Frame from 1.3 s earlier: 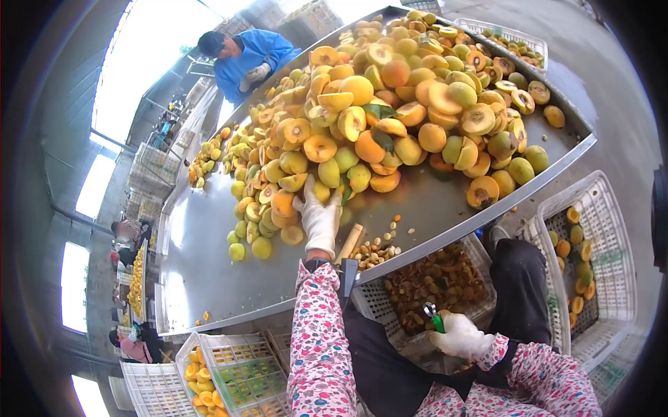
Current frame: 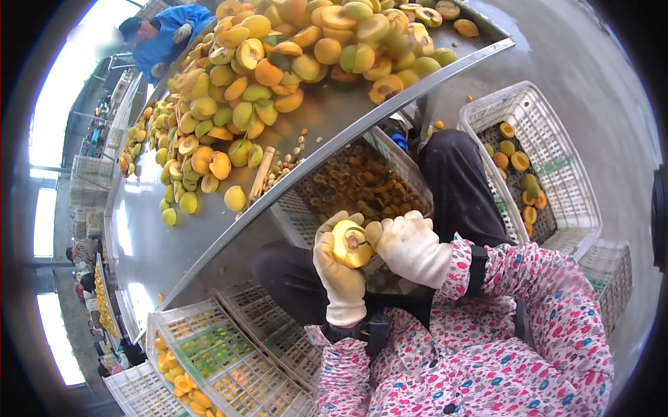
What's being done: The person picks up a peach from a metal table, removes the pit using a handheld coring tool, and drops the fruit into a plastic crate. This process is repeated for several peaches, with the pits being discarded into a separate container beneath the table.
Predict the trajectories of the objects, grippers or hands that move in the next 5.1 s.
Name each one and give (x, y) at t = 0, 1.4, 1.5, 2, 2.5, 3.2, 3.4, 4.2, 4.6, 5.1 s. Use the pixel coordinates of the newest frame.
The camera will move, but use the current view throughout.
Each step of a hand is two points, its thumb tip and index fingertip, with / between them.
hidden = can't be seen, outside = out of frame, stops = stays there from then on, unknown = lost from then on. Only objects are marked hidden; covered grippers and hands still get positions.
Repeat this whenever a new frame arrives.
green-handled coring tool: (374, 240) (398, 292) (387, 291) (397, 243) (389, 247) (372, 257) (368, 261) (377, 285) (371, 286) (377, 275)
yellow peach half: (351, 243) (360, 256) (356, 247) (312, 234) hidden hidden hidden hidden hidden hidden
small yellow peach half: (235, 198) (235, 198) (235, 198) (235, 198) (245, 196) (345, 247) (344, 253) (354, 261) (343, 260) (340, 256)
left hand: (322, 234)/(344, 214) (354, 253)/(359, 223) (347, 242)/(348, 218) (283, 234)/(296, 212) (244, 189)/(228, 187) (323, 244)/(350, 231) (331, 250)/(354, 244) (349, 250)/(370, 251) (343, 255)/(362, 245) (339, 262)/(344, 240)
right hand: (386, 245)/(383, 237) (369, 305)/(361, 301) (360, 299)/(357, 298) (373, 228)/(374, 232) (364, 239)/(366, 242) (376, 263)/(375, 252) (385, 268)/(377, 258) (384, 301)/(384, 287) (388, 296)/(385, 290) (375, 289)/(379, 277)

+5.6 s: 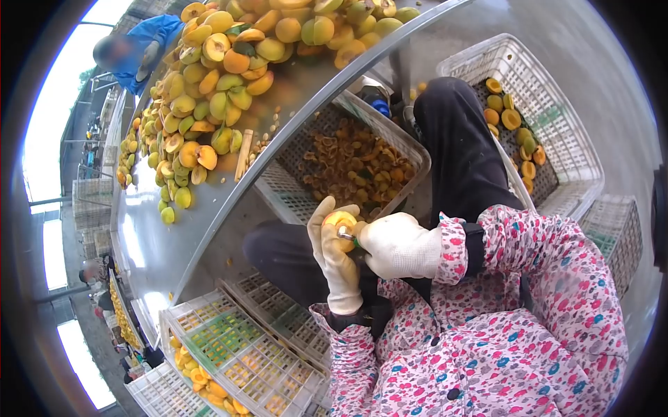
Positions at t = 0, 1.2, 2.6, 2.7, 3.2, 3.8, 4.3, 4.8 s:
green-handled coring tool: (359, 241) (390, 199) (353, 214) (355, 211) (355, 216) (348, 210) (344, 216) (372, 236)
small yellow peach half: (339, 229) (295, 202) hidden hidden hidden hidden hidden hidden
orange peach half: (207, 156) (207, 156) (318, 206) (321, 204) (333, 216) (325, 209) (323, 211) (333, 213)
left hand: (326, 224)/(328, 203) (271, 211)/(279, 182) (288, 204)/(315, 187) (293, 205)/(313, 184) (308, 204)/(325, 194) (302, 205)/(316, 193) (305, 205)/(311, 197) (318, 205)/(329, 190)
right hand: (371, 248)/(373, 241) (368, 207)/(376, 208) (353, 225)/(356, 209) (357, 219)/(359, 205) (378, 233)/(369, 219) (360, 223)/(357, 210) (352, 236)/(353, 218) (349, 251)/(365, 253)

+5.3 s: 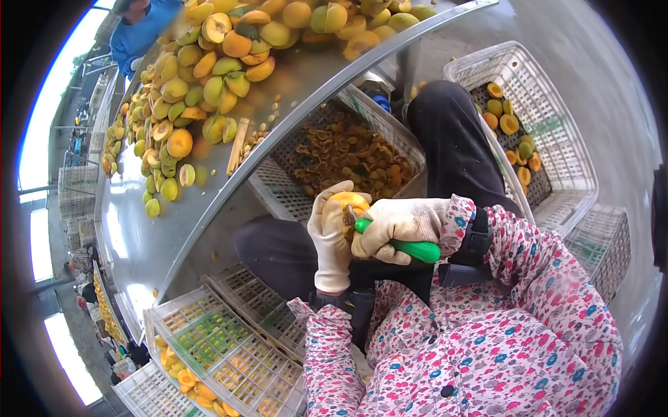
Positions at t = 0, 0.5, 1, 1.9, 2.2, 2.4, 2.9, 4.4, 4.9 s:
green-handled coring tool: (388, 239) (382, 208) (371, 198) (369, 205) (365, 199) (366, 195) (374, 188) (396, 202) (460, 202)
orange peach half: (345, 213) (305, 205) (308, 218) (335, 217) (338, 215) (336, 217) (307, 200) (376, 132) hidden
left hand: (335, 198)/(346, 185) (277, 209)/(294, 187) (303, 217)/(296, 196) (331, 211)/(327, 195) (336, 204)/(336, 189) (336, 205)/(338, 192) (305, 185)/(304, 167) (332, 135)/(338, 107) (218, 144)/(212, 119)
right hand: (367, 256)/(380, 259) (357, 216)/(360, 221) (369, 224)/(378, 217) (375, 211)/(370, 201) (381, 199)/(373, 192) (383, 194)/(374, 189) (384, 202)/(377, 189) (394, 218)/(397, 214) (450, 217)/(460, 211)

